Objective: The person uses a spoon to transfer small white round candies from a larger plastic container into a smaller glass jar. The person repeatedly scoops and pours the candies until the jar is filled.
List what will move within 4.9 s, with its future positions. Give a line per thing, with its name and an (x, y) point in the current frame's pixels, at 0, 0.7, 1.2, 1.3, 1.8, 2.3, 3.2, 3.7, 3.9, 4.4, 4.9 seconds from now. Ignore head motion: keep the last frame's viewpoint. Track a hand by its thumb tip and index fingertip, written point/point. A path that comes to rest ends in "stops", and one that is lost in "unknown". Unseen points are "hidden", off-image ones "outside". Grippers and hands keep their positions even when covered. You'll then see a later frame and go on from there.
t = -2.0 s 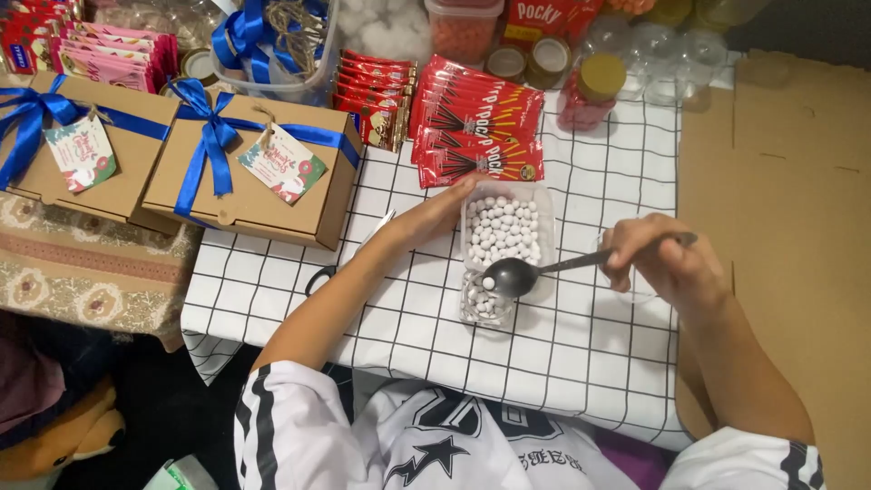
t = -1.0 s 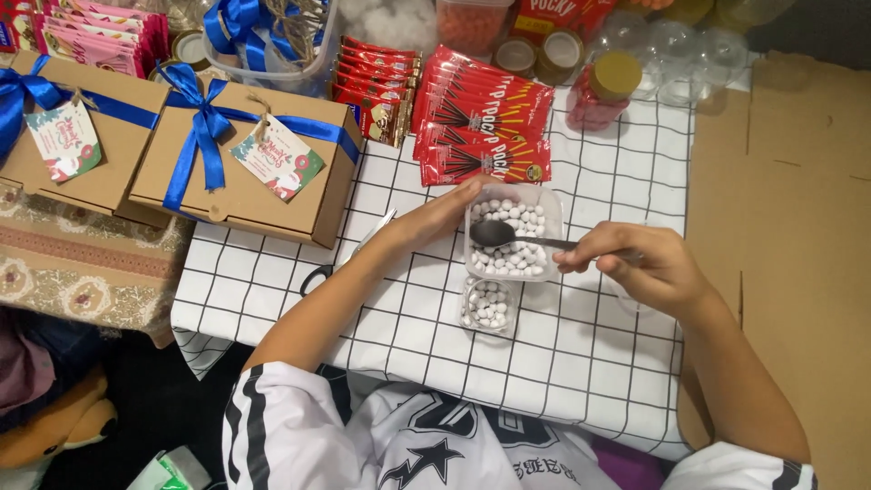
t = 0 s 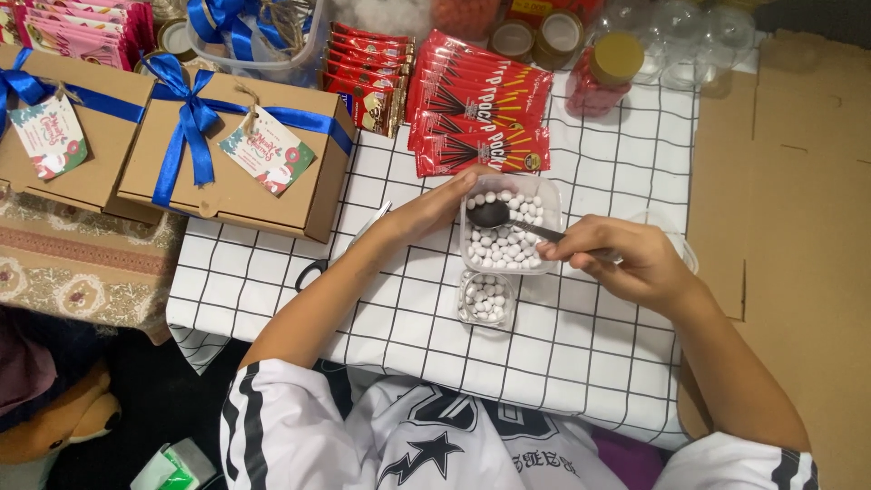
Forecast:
metal spoon: (536, 230) (552, 213) (570, 200) (577, 206) (582, 256) (592, 205) (551, 208) (551, 205) (553, 204) (562, 245) (578, 214)
right hand: (569, 258)/(549, 254) (626, 221)/(588, 231) (657, 177)/(629, 189) (668, 180)/(635, 196) (675, 243)/(633, 256) (681, 222)/(636, 222) (628, 187)/(596, 198) (628, 180)/(596, 191) (632, 177)/(603, 187) (656, 218)/(612, 238) (675, 206)/(634, 211)

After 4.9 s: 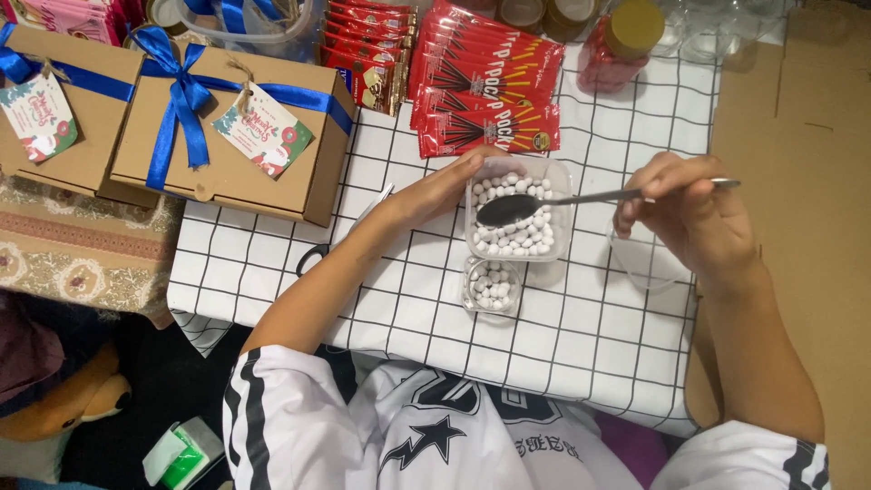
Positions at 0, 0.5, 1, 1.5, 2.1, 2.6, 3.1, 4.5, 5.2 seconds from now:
metal spoon: (591, 197) (561, 189) (561, 189) (563, 194) (573, 219) (583, 197) (560, 195) (575, 203) (583, 230)
right hand: (697, 188)/(652, 194) (642, 173)/(604, 183) (651, 158)/(606, 170) (658, 155)/(612, 169) (672, 176)/(630, 195) (695, 174)/(650, 187) (646, 176)/(605, 187) (675, 160)/(636, 181) (690, 204)/(642, 213)

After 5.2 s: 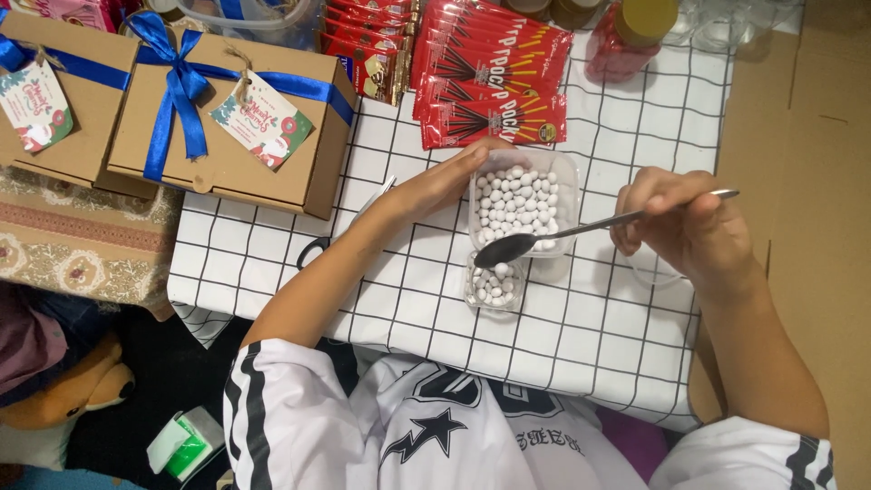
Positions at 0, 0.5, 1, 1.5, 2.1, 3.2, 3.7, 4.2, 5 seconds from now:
metal spoon: (591, 226) (574, 197) (576, 199) (579, 205) (596, 198) (618, 201) (608, 198) (591, 197) (607, 196)
right hand: (704, 200)/(652, 210) (664, 180)/(617, 189) (673, 167)/(630, 186) (673, 167)/(632, 190) (693, 151)/(651, 181) (725, 159)/(669, 191) (709, 153)/(664, 185) (685, 147)/(649, 177) (721, 141)/(674, 174)

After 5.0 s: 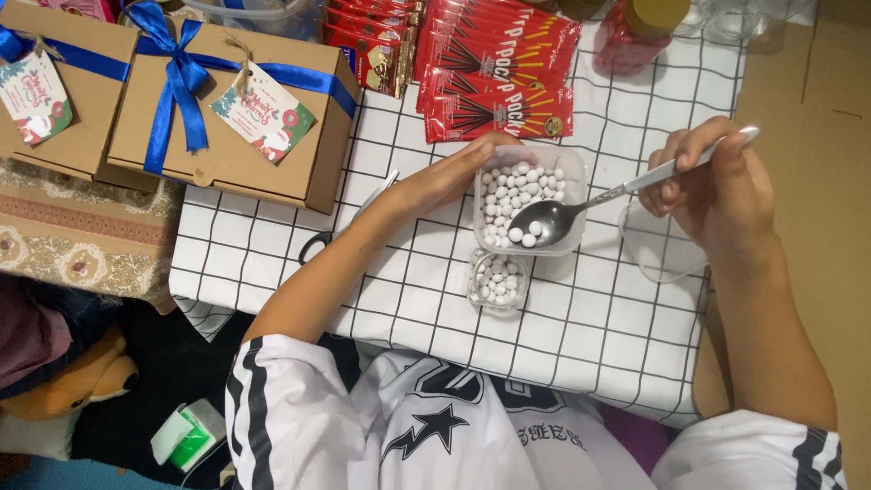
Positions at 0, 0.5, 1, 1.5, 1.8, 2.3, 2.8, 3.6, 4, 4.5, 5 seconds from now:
metal spoon: (615, 192) (633, 202) (634, 232) (622, 247) (619, 255) (617, 175) (591, 186) (573, 172) (572, 179) (597, 175) (598, 190)
left hand: (493, 146)/(523, 151) (493, 146)/(524, 152) (493, 145)/(524, 152) (492, 146)/(524, 151) (493, 145)/(524, 152) (492, 145)/(523, 150) (495, 146)/(524, 154) (490, 147)/(524, 151) (484, 138)/(521, 137) (526, 239)/(587, 217) outside
right hand: (735, 136)/(684, 170) (763, 151)/(704, 186) (757, 192)/(692, 221) (727, 225)/(671, 246) (726, 236)/(674, 251) (746, 166)/(686, 170) (677, 224)/(635, 215) (659, 160)/(625, 160) (659, 159)/(626, 163) (665, 151)/(627, 160) (714, 143)/(668, 159)

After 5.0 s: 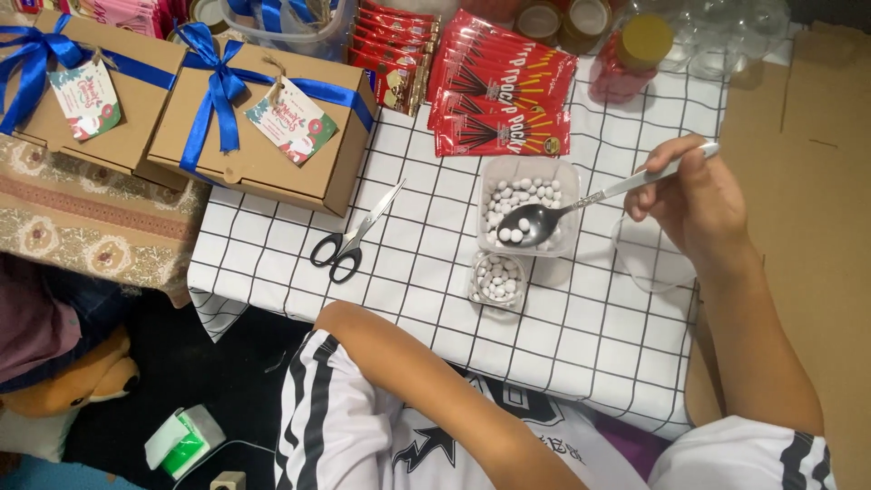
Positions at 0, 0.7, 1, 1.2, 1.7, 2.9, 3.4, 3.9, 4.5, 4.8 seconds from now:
metal spoon: (591, 199) (613, 242) (614, 255) (600, 275) (593, 204) (577, 180) (620, 233) (598, 258) (606, 241) (577, 241)
left hand: outside (518, 452)/(535, 454) outside outside (506, 161)/(531, 163) (507, 144)/(533, 176) stops
right hand: (691, 157)/(652, 172) (708, 214)/(662, 223) (709, 239)/(669, 249) (677, 291)/(647, 287) (671, 211)/(641, 216) (671, 160)/(638, 168) (732, 188)/(685, 212) (685, 242)/(645, 253) (697, 276)/(652, 265) (622, 292)/(597, 270)

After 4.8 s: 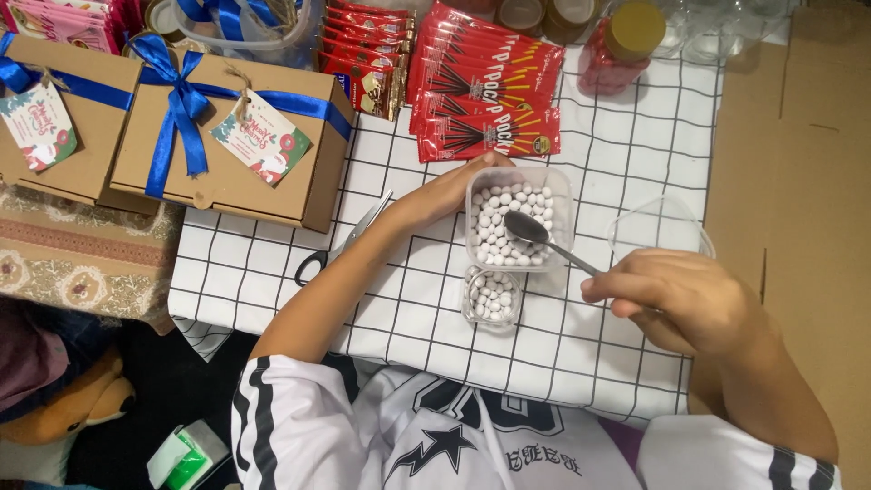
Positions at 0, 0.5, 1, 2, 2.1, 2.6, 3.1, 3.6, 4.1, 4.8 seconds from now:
metal spoon: (572, 257) (567, 240) (568, 235) (554, 215) (554, 212) (565, 198) (589, 214) (590, 265) (623, 325) (557, 232)
right hand: (622, 312)/(594, 288) (602, 298)/(588, 279) (610, 289)/(591, 269) (618, 244)/(592, 232) (625, 230)/(598, 227) (648, 191)/(626, 200) (696, 191)/(661, 208) (695, 256)/(651, 263) (774, 362)/(706, 356) (600, 282)/(576, 269)

